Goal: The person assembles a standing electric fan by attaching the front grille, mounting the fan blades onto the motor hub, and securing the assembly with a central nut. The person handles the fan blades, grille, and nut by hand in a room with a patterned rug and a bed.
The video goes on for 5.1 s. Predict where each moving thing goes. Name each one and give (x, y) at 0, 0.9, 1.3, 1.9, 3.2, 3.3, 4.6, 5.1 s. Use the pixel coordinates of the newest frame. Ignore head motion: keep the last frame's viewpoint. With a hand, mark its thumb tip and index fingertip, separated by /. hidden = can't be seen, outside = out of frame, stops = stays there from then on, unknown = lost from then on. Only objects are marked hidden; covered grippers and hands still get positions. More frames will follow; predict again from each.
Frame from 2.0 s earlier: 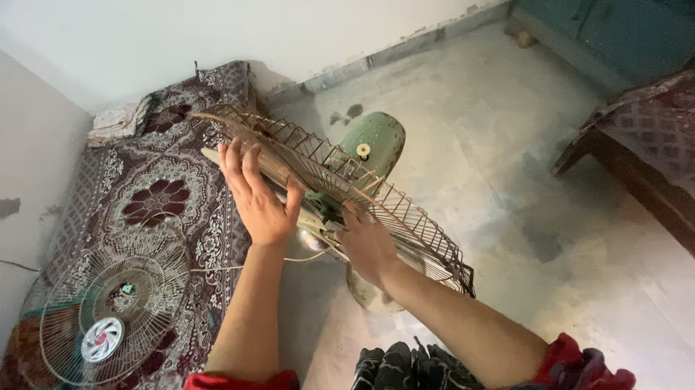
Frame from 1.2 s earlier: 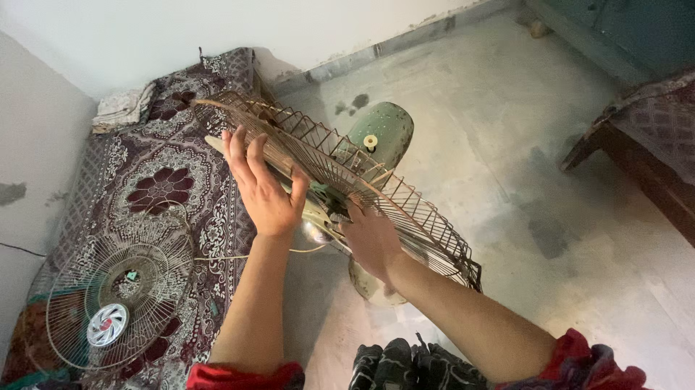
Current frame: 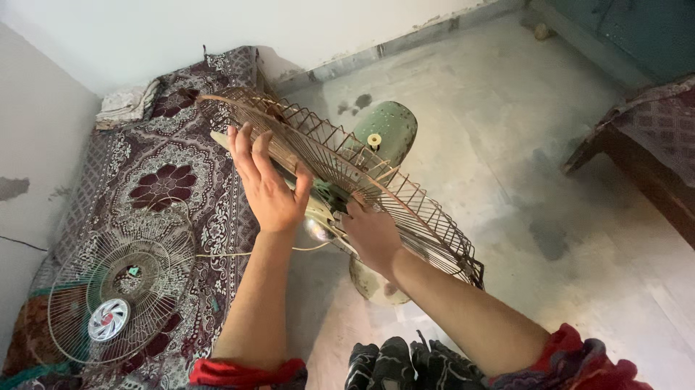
left hand: (298, 161)/(266, 132) (333, 247)/(299, 215) stops
right hand: (362, 239)/(352, 224) (352, 233)/(351, 234) (346, 237)/(350, 228) (362, 236)/(359, 234) (357, 234)/(357, 234) (357, 235)/(357, 235) (357, 242)/(351, 234) (359, 243)/(355, 235)

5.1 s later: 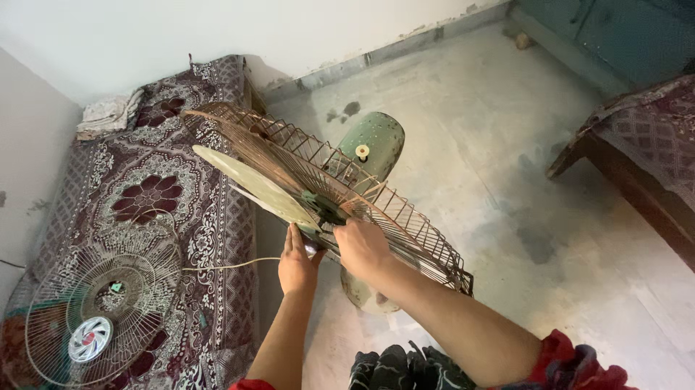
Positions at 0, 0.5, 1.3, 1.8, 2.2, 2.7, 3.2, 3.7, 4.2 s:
green-handled screwdriver: hidden hidden hidden hidden hidden hidden hidden (241, 302) (228, 322)
left hand: (324, 253)/(291, 223) (323, 253)/(290, 223) (323, 251)/(291, 223) (325, 253)/(292, 224) (323, 254)/(292, 225) (315, 253)/(281, 226) (299, 309)/(262, 283) (196, 367)/(144, 343) (128, 370)/(73, 354)
right hand: (351, 250)/(347, 242) (347, 246)/(342, 241) (345, 244)/(342, 237) (347, 248)/(345, 247) (343, 246)/(347, 249) (361, 275)/(356, 255) (322, 301)/(300, 269) (242, 308)/(239, 284) (212, 307)/(211, 296)

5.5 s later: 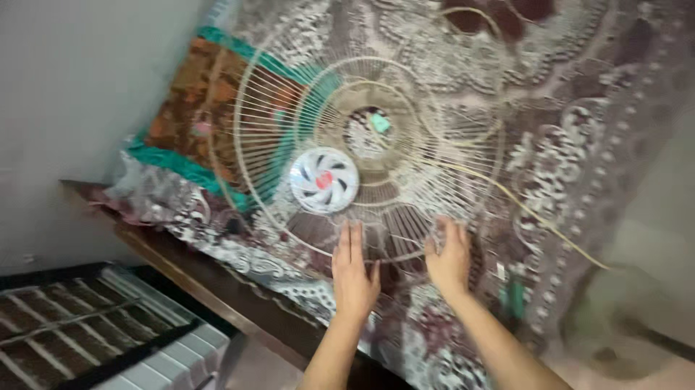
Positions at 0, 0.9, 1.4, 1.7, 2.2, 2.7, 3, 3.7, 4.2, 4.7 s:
round wire front fan grille: (367, 141) (367, 141) (380, 143) (376, 141) (459, 224) (363, 303) (367, 244) (365, 263) stops
round silver grille center cap: (324, 180) (345, 209) (334, 242) (325, 270) outside (152, 317) (206, 197) (284, 176) (388, 258) (510, 356)
left hand: (377, 263)/(354, 222) (318, 227)/(328, 194) (315, 258)/(327, 227) (304, 282)/(317, 247) outside (205, 326)/(111, 299) (227, 244)/(232, 210) (278, 207)/(291, 188) (342, 235)/(358, 186) (418, 294)/(436, 267)
right hand: (429, 241)/(439, 220) (398, 199)/(385, 203) (390, 291)/(381, 260) (411, 280)/(389, 268) (429, 190)/(455, 194) outside outside/(692, 4) (572, 63)/outside (499, 224)/(561, 121) unknown

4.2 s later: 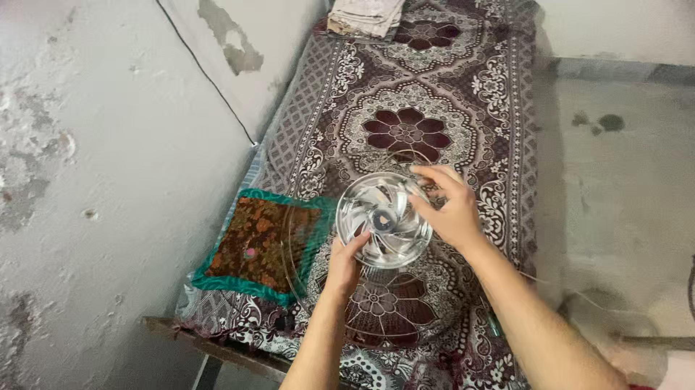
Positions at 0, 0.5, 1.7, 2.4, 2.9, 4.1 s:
round silver grille center cap: (384, 220) (409, 206) (410, 216) (425, 221) (461, 224) (467, 226)
left hand: (365, 233)/(367, 217) (397, 230)/(402, 224) (371, 215)/(383, 202) (382, 208)/(393, 202) (431, 225)/(435, 230) (445, 214)/(455, 217)
right hand: (411, 198)/(415, 170) (440, 173)/(451, 169) (478, 189)/(473, 178) (497, 201)/(494, 192) (468, 182)/(473, 164) (455, 181)/(460, 177)

